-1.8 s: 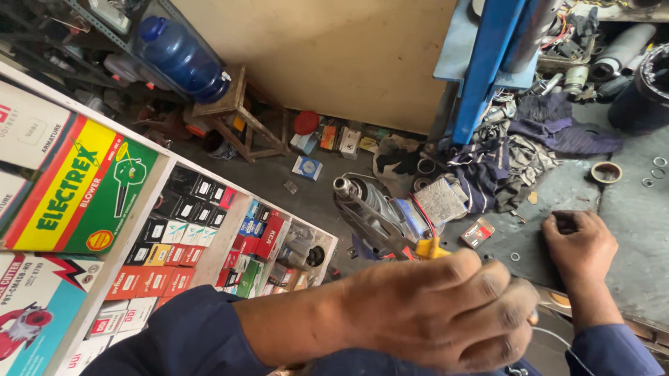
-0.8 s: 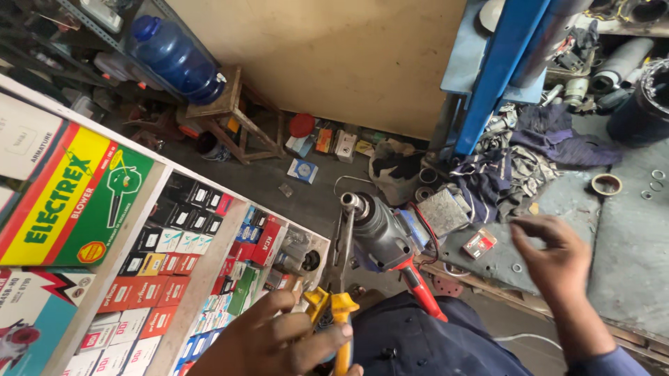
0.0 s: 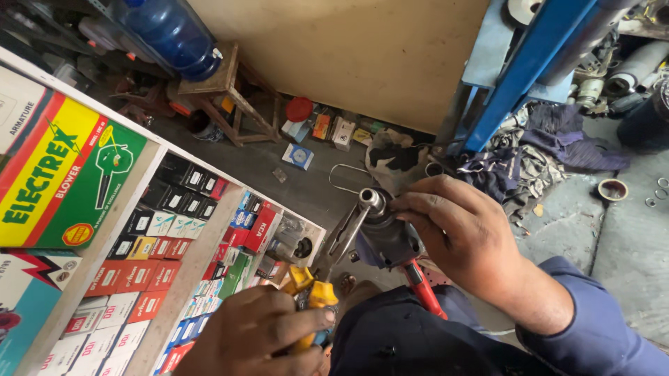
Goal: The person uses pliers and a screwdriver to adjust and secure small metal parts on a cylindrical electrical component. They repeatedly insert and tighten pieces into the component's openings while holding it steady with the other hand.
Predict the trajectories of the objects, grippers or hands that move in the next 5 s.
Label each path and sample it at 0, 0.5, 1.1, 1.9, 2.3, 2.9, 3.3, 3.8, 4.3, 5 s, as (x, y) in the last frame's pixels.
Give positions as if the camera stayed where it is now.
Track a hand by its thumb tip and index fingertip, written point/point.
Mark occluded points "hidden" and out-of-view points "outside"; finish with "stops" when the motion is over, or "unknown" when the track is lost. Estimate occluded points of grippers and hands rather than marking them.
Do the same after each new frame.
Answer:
yellow-handled long-nose pliers: (314, 282) (308, 277) (315, 276) (317, 275) (316, 275) (305, 290) (281, 183) (349, 172) (309, 183) (355, 293)
left hand: (315, 361)/(308, 354) (317, 347)/(303, 342) (308, 356)/(303, 345) (308, 351)/(311, 338) (310, 355)/(312, 339) (287, 355)/(311, 330) (278, 234)/(292, 126) (336, 214)/(391, 187) (393, 223)/(368, 190) outside/(293, 320)
right hand: (401, 217)/(401, 201) (399, 227)/(399, 208) (395, 221)/(402, 210) (394, 220)/(398, 210) (399, 226)/(400, 207) (408, 248)/(418, 201) (401, 233)/(404, 203) (389, 219)/(393, 172) (408, 216)/(415, 178) (456, 267)/(435, 262)

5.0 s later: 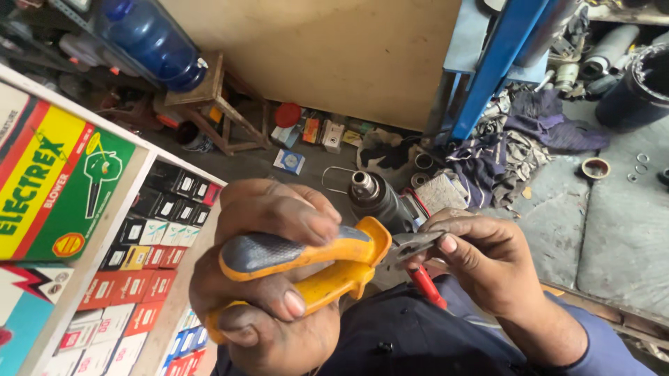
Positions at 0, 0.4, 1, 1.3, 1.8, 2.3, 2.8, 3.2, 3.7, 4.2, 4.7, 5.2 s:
yellow-handled long-nose pliers: (350, 257) (350, 279) (405, 332) (406, 335) (424, 337) (428, 338) (382, 338) (378, 141) (311, 111) (372, 117) (212, 216) (299, 246)
left hand: (230, 340)/(291, 290) outside/(270, 308) outside outside/(379, 367) outside outside (442, 305)/(412, 275) (389, 60)/(361, 43) (383, 49)/(350, 25) (445, 93)/(412, 44) (250, 191)/(134, 183) (299, 222)/(302, 205)
right hand: (450, 243)/(429, 240) (451, 249)/(436, 240) (443, 267)/(436, 257) (432, 272)/(428, 262) (448, 289)/(444, 276) (450, 289)/(446, 278) (420, 249)/(423, 236) (399, 198)/(392, 178) (393, 203)/(386, 183) (405, 199)/(387, 155) (394, 195)/(355, 179) (391, 200)/(353, 181)

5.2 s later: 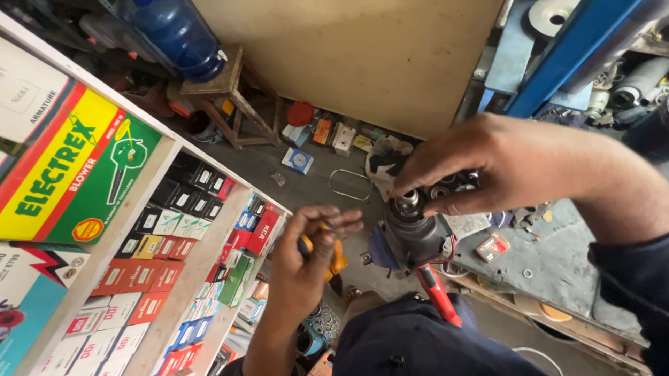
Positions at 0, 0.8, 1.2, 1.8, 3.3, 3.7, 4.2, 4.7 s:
yellow-handled long-nose pliers: (329, 254) (297, 257) (369, 306) (384, 305) (383, 282) (381, 282) (385, 288) (386, 297)
left hand: (333, 230)/(335, 212) (322, 267)/(324, 249) (297, 329)/(307, 325) (309, 325)/(315, 341) (329, 252)/(330, 227) (400, 208)/(409, 190) (402, 214)/(409, 200) (404, 215)/(411, 196)
right hand: (437, 219)/(400, 195) (484, 246)/(473, 217) (367, 342)/(341, 298) (362, 373)/(344, 291) (379, 334)/(343, 280) (376, 324)/(341, 282) (369, 331)/(345, 292) (370, 344)/(351, 299)

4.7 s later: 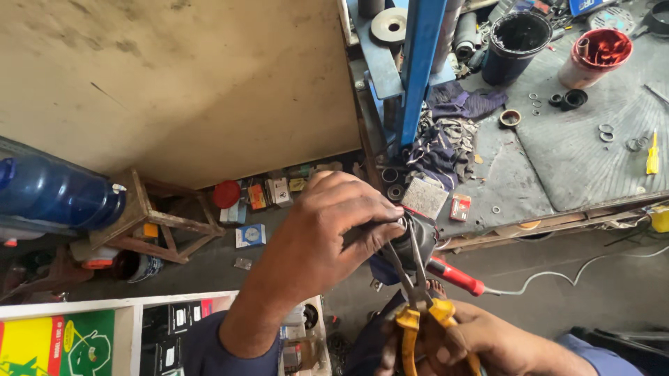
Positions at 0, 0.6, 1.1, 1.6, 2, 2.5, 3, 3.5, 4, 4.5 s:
yellow-handled long-nose pliers: (422, 308) (499, 255) (422, 205) (444, 186) (437, 189) (459, 203) (451, 244) (433, 305) (427, 288) (444, 283)
left hand: (402, 234)/(395, 215) (448, 322)/(475, 320) (537, 308)/(598, 294) (493, 167)/(471, 164) (478, 167)/(470, 164) (460, 191)/(429, 197) (432, 269)/(389, 254) outside (489, 324)/(483, 350) (485, 281)/(491, 296)
right hand: (441, 360)/(396, 331) (504, 292)/(478, 234) (516, 266)/(460, 226) (446, 241)/(430, 213) (445, 241)/(430, 222) (437, 206)/(415, 204) (434, 236)/(422, 240) (416, 227)/(416, 211) stops

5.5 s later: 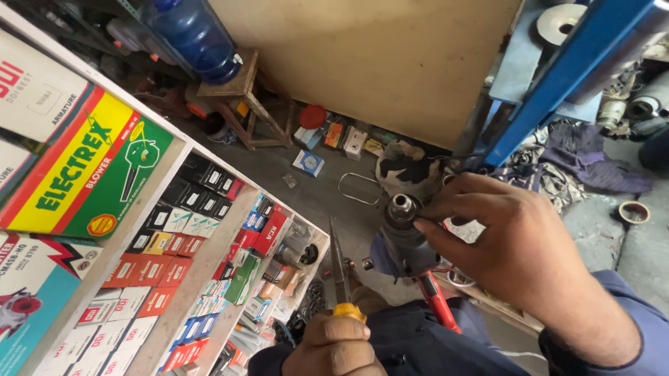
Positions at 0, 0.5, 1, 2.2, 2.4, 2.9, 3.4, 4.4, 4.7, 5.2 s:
yellow-handled long-nose pliers: (347, 309) (349, 300) (347, 297) (403, 131) (416, 143) (450, 133) (360, 160) (346, 206) stops
left hand: (386, 354)/(378, 366) (397, 364)/(377, 371) (380, 375)/(358, 372) (426, 177)/(389, 71) (441, 191)/(415, 86) (476, 177)/(466, 69) (405, 141)/(382, 32) (387, 210)/(394, 189) stops
right hand: (425, 229)/(431, 216) (423, 226)/(435, 226) (432, 225)/(429, 208) (409, 253)/(434, 222) (414, 255)/(438, 227) (412, 255)/(436, 226) (420, 250)/(427, 229) (433, 240)/(443, 220) (424, 239)/(435, 215) (425, 241)/(425, 228)

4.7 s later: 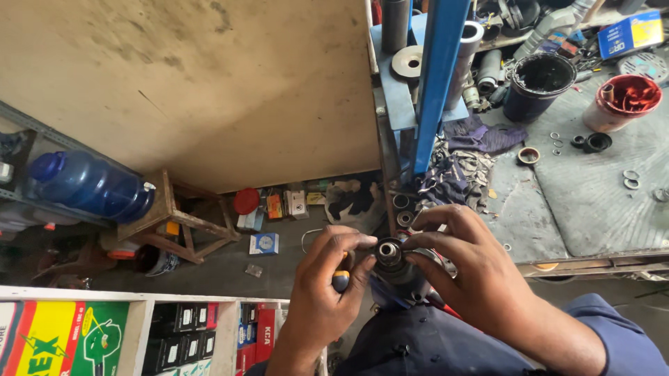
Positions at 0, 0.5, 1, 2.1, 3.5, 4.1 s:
yellow-handled long-nose pliers: (341, 277) (339, 276) (342, 277) (470, 181) (503, 201) (519, 202)
left hand: (372, 261)/(368, 242) (372, 257)/(370, 241) (376, 258)/(373, 244) (498, 198)/(454, 132) (534, 216)/(548, 180) (576, 214)/(567, 189)
right hand: (414, 264)/(411, 241) (416, 266)/(410, 255) (414, 263)/(405, 248) (438, 236)/(436, 170) (393, 221)/(369, 181) (393, 224)/(372, 187)

